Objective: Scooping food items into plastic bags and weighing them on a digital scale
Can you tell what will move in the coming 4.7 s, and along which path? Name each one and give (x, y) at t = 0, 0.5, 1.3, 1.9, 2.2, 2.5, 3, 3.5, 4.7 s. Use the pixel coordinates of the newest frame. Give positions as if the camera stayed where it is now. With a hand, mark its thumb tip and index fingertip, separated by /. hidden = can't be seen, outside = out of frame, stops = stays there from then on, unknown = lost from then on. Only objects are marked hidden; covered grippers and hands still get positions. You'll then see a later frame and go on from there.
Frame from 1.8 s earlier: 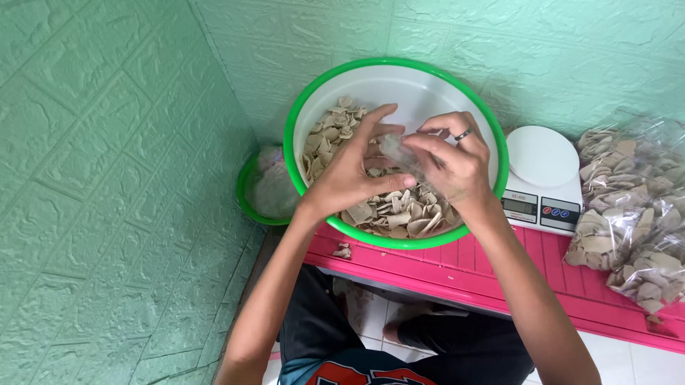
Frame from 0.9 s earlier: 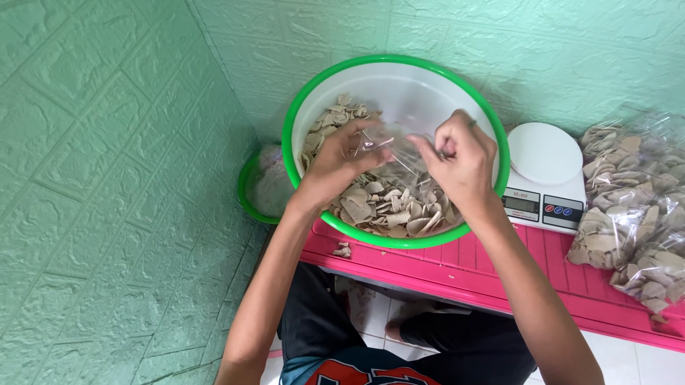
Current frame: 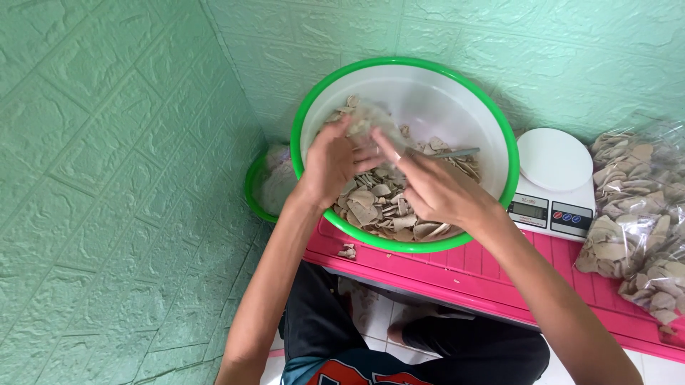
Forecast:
small clear plastic bag: (375, 134) (375, 139) (396, 156) (401, 146) (391, 140) (381, 130) (381, 129) (380, 131) (377, 134)
metal spoon: (447, 154) (447, 154) (447, 154) (447, 154) (427, 161) (422, 153) (448, 114) (427, 129) (416, 104)
left hand: (346, 113)/(376, 119) (399, 152)/(402, 153) (417, 212)/(413, 118) (382, 176)/(387, 121) (381, 169)/(375, 118) (377, 161)/(365, 114) stops
right hand: (414, 187)/(379, 138) (391, 197)/(360, 144) (391, 197)/(386, 181) (448, 130)/(428, 122) (448, 154)/(445, 156) (453, 148)/(445, 152) (461, 98)/(465, 92) (440, 118)/(432, 133) (468, 56)/(449, 75)

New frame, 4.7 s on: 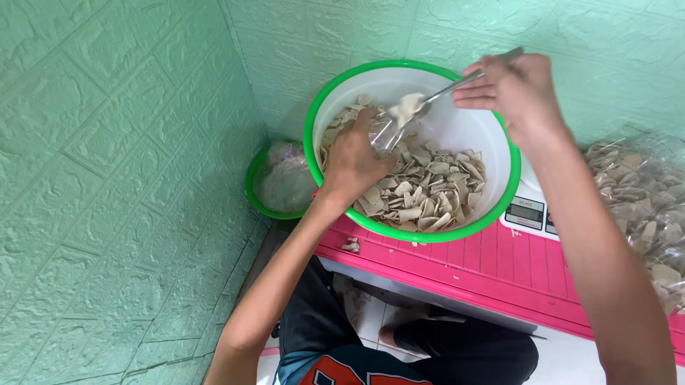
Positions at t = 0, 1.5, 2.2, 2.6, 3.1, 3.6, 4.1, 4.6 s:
small clear plastic bag: (391, 128) (387, 115) (395, 124) (386, 116) (362, 107) (366, 98) (382, 111) (385, 121)
metal spoon: (455, 86) (448, 122) (440, 89) (484, 50) (441, 125) (441, 126) (434, 143) (461, 106)
left hand: (392, 157)/(378, 109) (389, 140)/(370, 105) (393, 149)/(382, 115) (388, 139)/(377, 116) (333, 98)/(362, 103) (357, 118)/(359, 97) (398, 146)/(382, 101) (387, 151)/(376, 102)
right hand: (481, 58)/(462, 75) (474, 107)/(463, 114) (459, 65)/(442, 82) (527, 28)/(502, 38) (456, 108)/(443, 116) (457, 109)/(443, 118) (449, 125)/(437, 136) (492, 89)/(478, 94)

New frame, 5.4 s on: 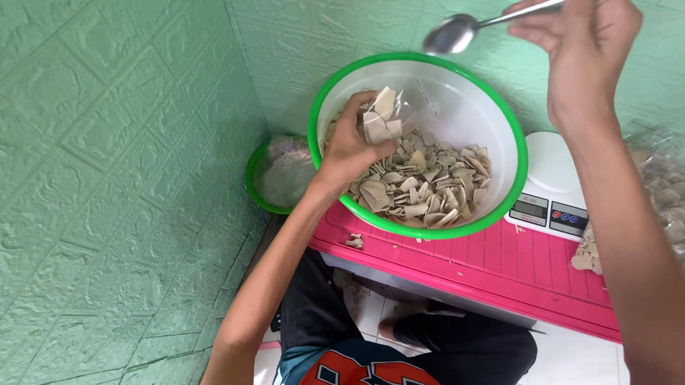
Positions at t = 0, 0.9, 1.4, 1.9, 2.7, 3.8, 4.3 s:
small clear plastic bag: (394, 110) (413, 119) (400, 121) (382, 115) (376, 113) (386, 129) (388, 125)
metal spoon: (492, 21) (489, 101) (464, 119) (456, 112) (430, 116) (461, 61) (474, 52)
left hand: (394, 144)/(383, 97) (425, 161)/(393, 84) (409, 156)/(376, 75) (392, 154)/(380, 102) (387, 145)/(374, 108) (396, 161)/(375, 121) (396, 162)/(373, 117)
right hand: outside/(546, 2) (433, 85)/(438, 96) (423, 86)/(412, 100) (422, 66)/(410, 76) (446, 103)/(437, 110) (501, 29)/(482, 37) (521, 14)/(502, 29)

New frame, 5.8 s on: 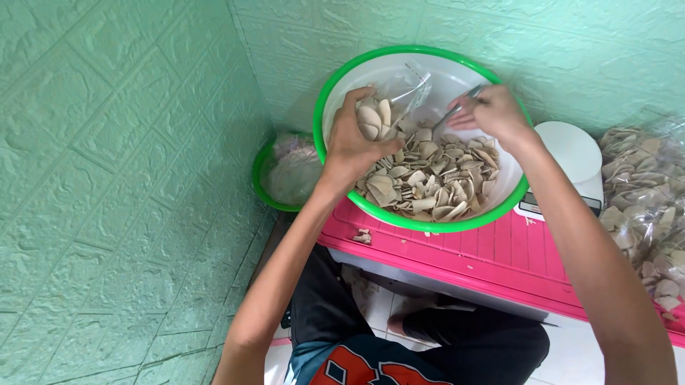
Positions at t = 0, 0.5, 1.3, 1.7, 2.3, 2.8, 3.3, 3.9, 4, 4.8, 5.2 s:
metal spoon: (447, 115) (447, 120) (469, 22) (464, 95) (444, 123) (465, 91) (452, 49) (449, 111) (441, 116) (442, 121) (440, 133)
left hand: (404, 137)/(374, 85) (396, 142)/(370, 90) (394, 147)/(368, 97) (397, 139)/(371, 95) stops
right hand: (462, 98)/(452, 109) (478, 100)/(463, 106) outside/(486, 12) (475, 82)/(468, 83) (455, 104)/(440, 118) (504, 67)/(484, 79) (487, 9)/(461, 35) (466, 95)/(452, 101) (457, 106)/(444, 111) (453, 113)/(440, 120) (452, 118)/(437, 130)

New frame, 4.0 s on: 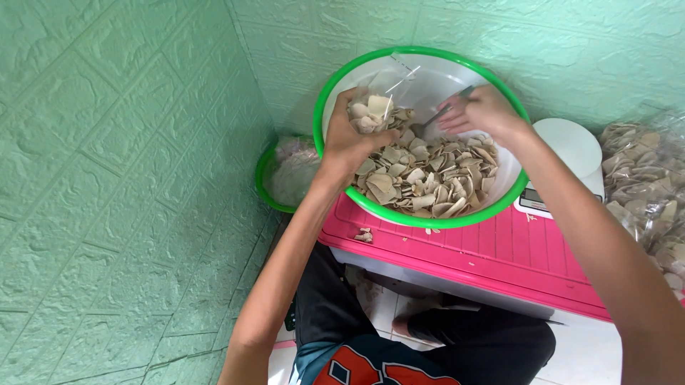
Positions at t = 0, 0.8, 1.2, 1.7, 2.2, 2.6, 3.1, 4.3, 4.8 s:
small clear plastic bag: (380, 101) (381, 103) (381, 106) (377, 104) (380, 108) (378, 104) (388, 115) (372, 100) (381, 93)
metal spoon: (439, 113) (440, 119) (438, 131) (443, 116) (463, 46) (452, 14) (442, 107) (482, 37) (445, 44)
left hand: (399, 132)/(365, 88) (395, 133)/(366, 92) (395, 133)/(366, 92) (385, 136)/(354, 91) (391, 142)/(360, 97) (391, 134)/(357, 93) (392, 133)/(371, 89) (390, 118)/(358, 90) (395, 123)/(361, 88)
right hand: (454, 103)/(442, 108) (451, 110)/(438, 117) (450, 115)/(436, 127) (481, 91)/(463, 101) (512, 13)/(485, 27) (508, 2)/(494, 4) (453, 89)/(440, 99) (532, 16)/(509, 21) (473, 10)/(455, 32)

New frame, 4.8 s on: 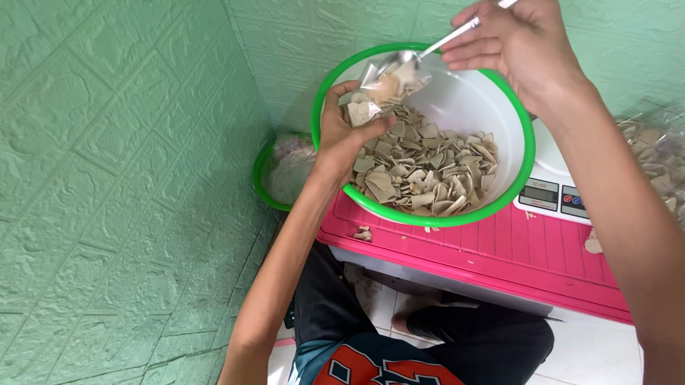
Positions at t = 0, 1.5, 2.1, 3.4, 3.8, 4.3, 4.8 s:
small clear plastic bag: (380, 90) (379, 93) (392, 94) (398, 112) (405, 112) stops
metal spoon: (445, 40) (481, 142) stops
left hand: (394, 120)/(360, 85) (401, 123)/(388, 103) (406, 146)/(410, 99) (400, 118)/(382, 109) (404, 123)/(397, 110) (399, 112)/(395, 105) (404, 121)/(394, 107)
right hand: (473, 5)/(455, 27) (475, 104)/(507, 82) (379, 116)/(383, 94) (396, 124)/(395, 108) (405, 127)/(398, 109) (407, 120)/(414, 108) (405, 129)/(412, 120)

